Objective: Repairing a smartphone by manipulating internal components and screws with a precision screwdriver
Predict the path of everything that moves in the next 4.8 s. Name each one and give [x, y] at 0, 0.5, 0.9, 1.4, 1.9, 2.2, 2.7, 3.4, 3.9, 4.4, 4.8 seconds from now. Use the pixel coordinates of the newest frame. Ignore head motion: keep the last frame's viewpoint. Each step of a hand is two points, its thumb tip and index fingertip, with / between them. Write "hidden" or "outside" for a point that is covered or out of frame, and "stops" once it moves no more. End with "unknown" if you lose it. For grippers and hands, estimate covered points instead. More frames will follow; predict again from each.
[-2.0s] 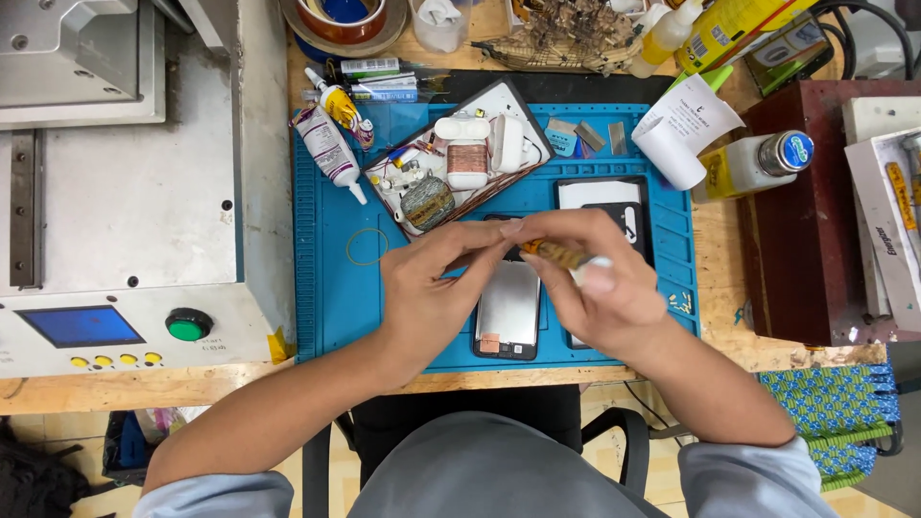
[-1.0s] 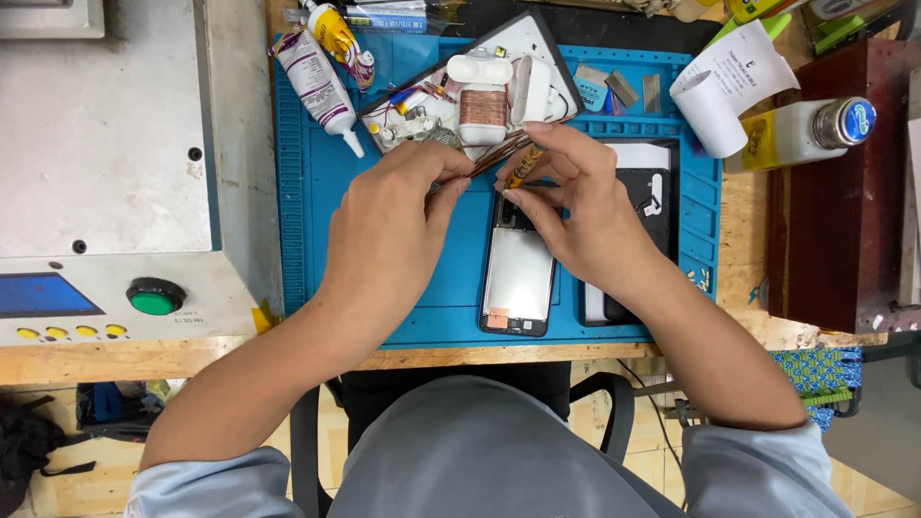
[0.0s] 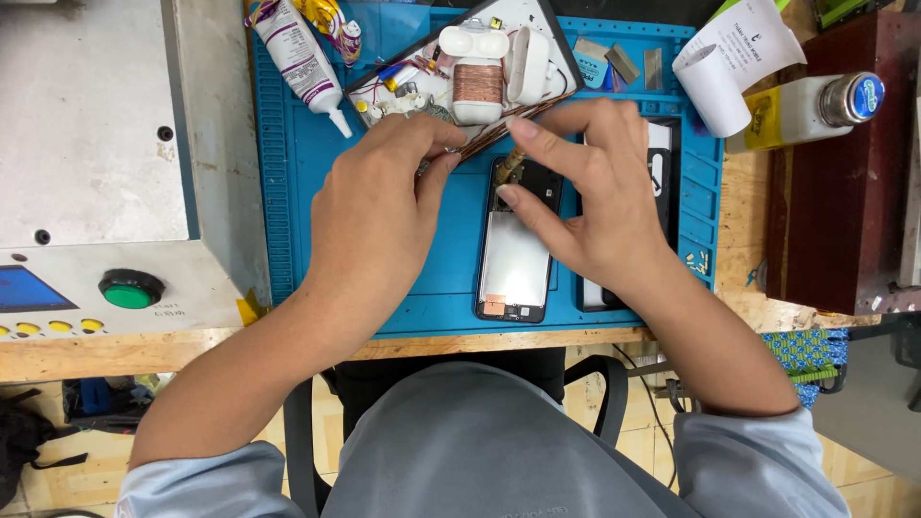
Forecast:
orange precision screwdriver: [511, 164] [517, 154] [507, 168] [516, 159] [756, 116] [723, 130] [707, 252] [692, 267] [681, 251] [665, 231] [604, 113]
left hand: [446, 157]/[459, 147] [449, 157]/[463, 147] [451, 157]/[464, 148] [473, 158]/[481, 153] [527, 199]/[519, 198] [533, 212]/[525, 210] [593, 306]/[593, 245] [558, 297]/[558, 281] [558, 297]/[557, 276] [557, 287]/[553, 269] [457, 176]/[474, 184]
right hand: [503, 178]/[520, 128] [502, 168]/[523, 125] [488, 186]/[513, 127] [498, 167]/[504, 116] [689, 157]/[820, 62] [669, 168]/[768, 83] [643, 261]/[840, 224] [623, 277]/[813, 239] [620, 278]/[788, 216] [629, 265]/[766, 173] [575, 148]/[654, 69]

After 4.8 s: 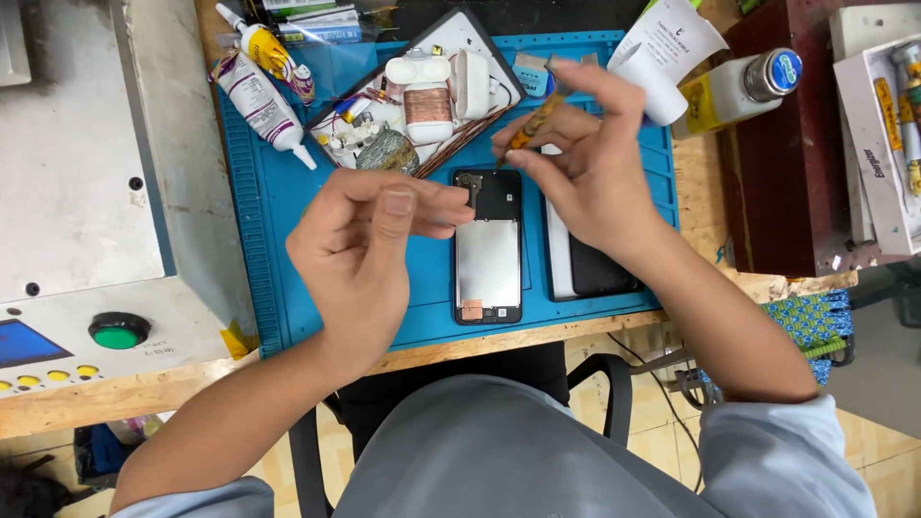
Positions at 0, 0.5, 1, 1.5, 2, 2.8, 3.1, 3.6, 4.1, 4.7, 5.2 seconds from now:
orange precision screwdriver: [535, 121] [512, 146] [496, 165] [493, 161] [497, 161] [621, 107] [606, 127] [594, 159] [560, 124] [531, 137] [526, 142]
left hand: [396, 191]/[418, 197] [346, 154]/[363, 161] [417, 168]/[411, 155] [426, 166]/[401, 161] [370, 144]/[390, 160] [496, 213]/[494, 200] [505, 225]/[503, 215] [499, 220]/[496, 210] [432, 156]/[443, 141] [416, 147]/[411, 130] [414, 146]/[413, 129]
right hand: [519, 155]/[567, 77] [499, 176]/[532, 110] [497, 192]/[501, 128] [495, 181]/[512, 133] [501, 174]/[520, 134] [576, 162]/[690, 27] [565, 181]/[664, 67] [542, 194]/[605, 129] [542, 155]/[588, 88] [518, 170]/[539, 100] [521, 155]/[535, 113]

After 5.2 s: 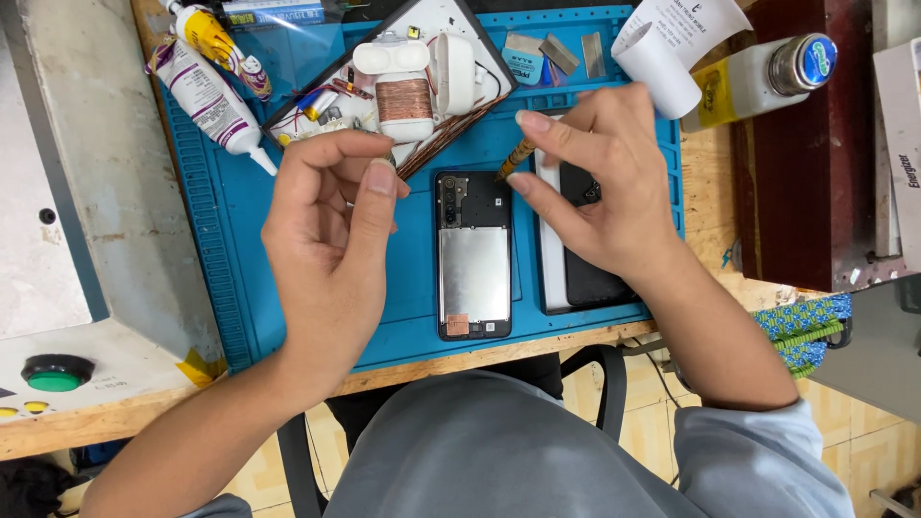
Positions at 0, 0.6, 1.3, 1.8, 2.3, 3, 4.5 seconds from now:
orange precision screwdriver: [517, 157] [511, 162] [720, 110] [678, 125] [634, 264] [653, 321] [554, 173]
left hand: [381, 172]/[381, 150] [392, 175]/[386, 155] [489, 270]/[484, 261] [495, 269]/[496, 259] [523, 332]/[502, 298] [511, 315]/[512, 296] [435, 213]/[436, 172]
right hand: [511, 168]/[526, 128] [503, 165]/[513, 138] [661, 143]/[798, 52] [633, 167]/[720, 80] [589, 282]/[748, 225] [579, 298]/[801, 359] [540, 187]/[576, 142]

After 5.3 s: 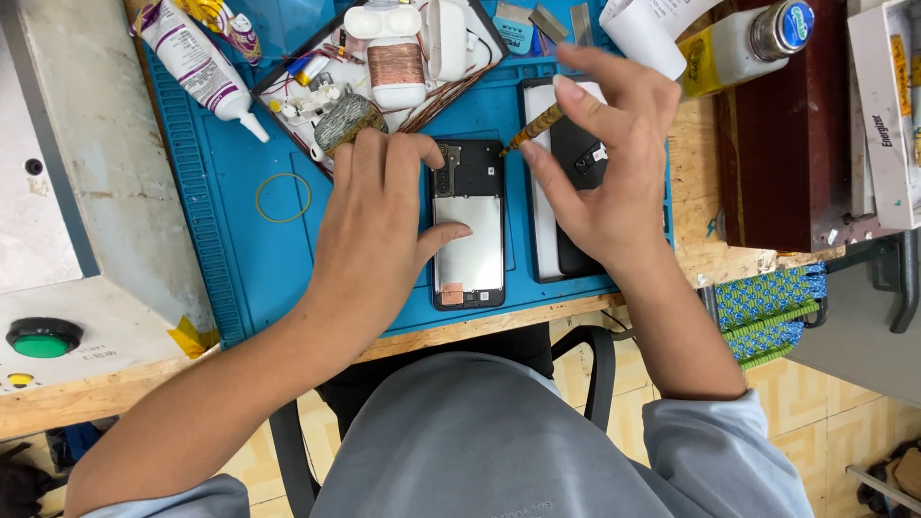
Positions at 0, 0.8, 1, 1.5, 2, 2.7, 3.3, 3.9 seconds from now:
orange precision screwdriver: [538, 125] [524, 128] [706, 65] [667, 109] [706, 141] [621, 210] [640, 237] [594, 289]
left hand: [464, 231]/[432, 169] [468, 233]/[425, 186] [465, 234]/[438, 189] [477, 224]/[468, 213] [525, 258]/[530, 210] [523, 290]/[523, 273] [522, 287]/[518, 268] [475, 258]/[463, 236]
right hand: [526, 146]/[566, 88] [501, 157]/[544, 76] [627, 100]/[786, 9] [627, 135]/[729, 49] [654, 164]/[798, 74] [582, 240]/[721, 160] [583, 251]/[769, 217] [562, 288]/[655, 290]

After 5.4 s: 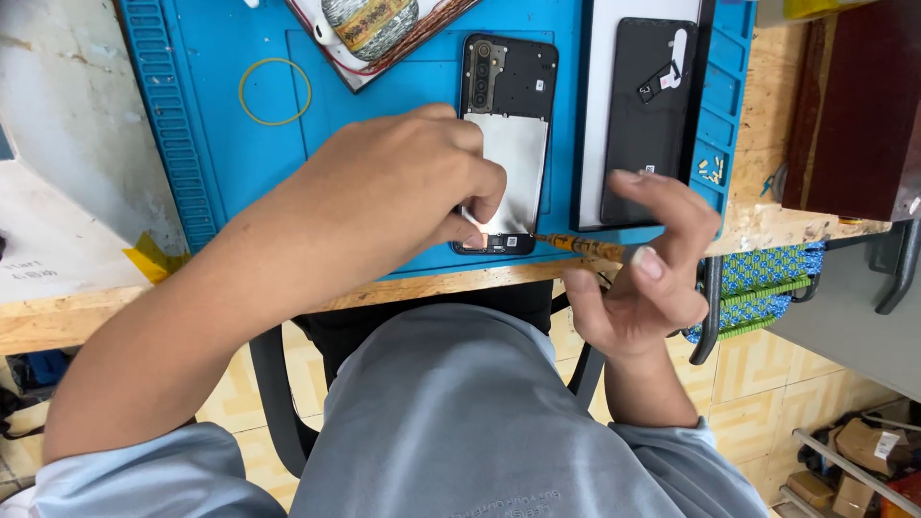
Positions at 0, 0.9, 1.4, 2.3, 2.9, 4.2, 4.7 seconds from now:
orange precision screwdriver: [590, 248] [588, 240] [584, 233] [586, 226] [591, 240] [603, 246] [602, 245]
left hand: [475, 228]/[466, 231] [453, 207]/[473, 216] [478, 210]/[492, 209] [454, 206]/[466, 216] [494, 243]/[481, 234] [494, 229]/[487, 220] [417, 252]/[409, 240]
right hand: [583, 265]/[646, 259] [562, 243]/[636, 256] [567, 238]/[632, 249] [534, 244]/[631, 241] [555, 248]/[640, 248] [558, 238]/[567, 229] [556, 238]/[636, 241]

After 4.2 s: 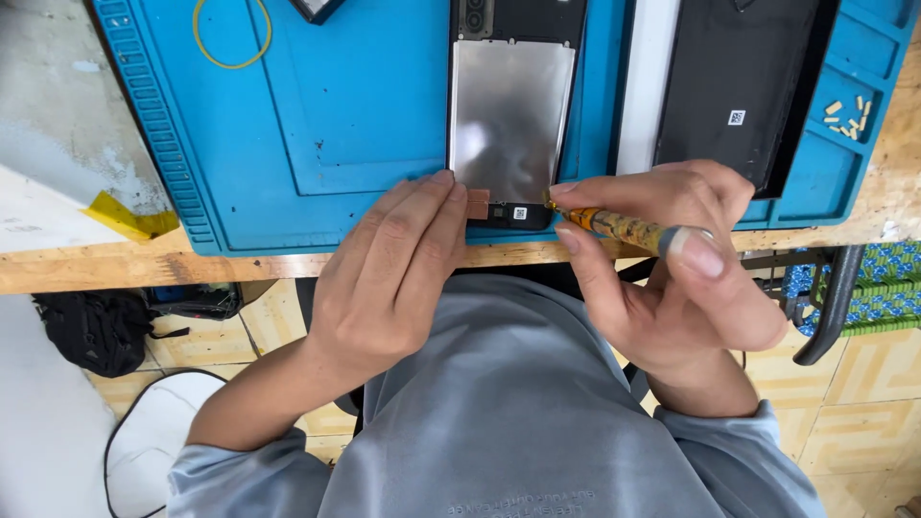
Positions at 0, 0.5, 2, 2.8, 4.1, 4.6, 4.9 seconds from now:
orange precision screwdriver: [625, 229] [597, 234] [510, 303] [401, 230] [337, 234] [406, 225] [361, 249]
left hand: [474, 199]/[459, 188] [372, 224]/[355, 211] [444, 279]/[383, 265] [434, 250]/[408, 232] [430, 244]/[439, 185] [439, 248]/[444, 190] [461, 246]/[450, 199]
right hand: [562, 213]/[575, 202] [549, 216]/[635, 237] [486, 276]/[569, 371] [418, 224]/[379, 270] [378, 248]/[309, 270] [427, 219]/[403, 265] [384, 237]/[337, 275]

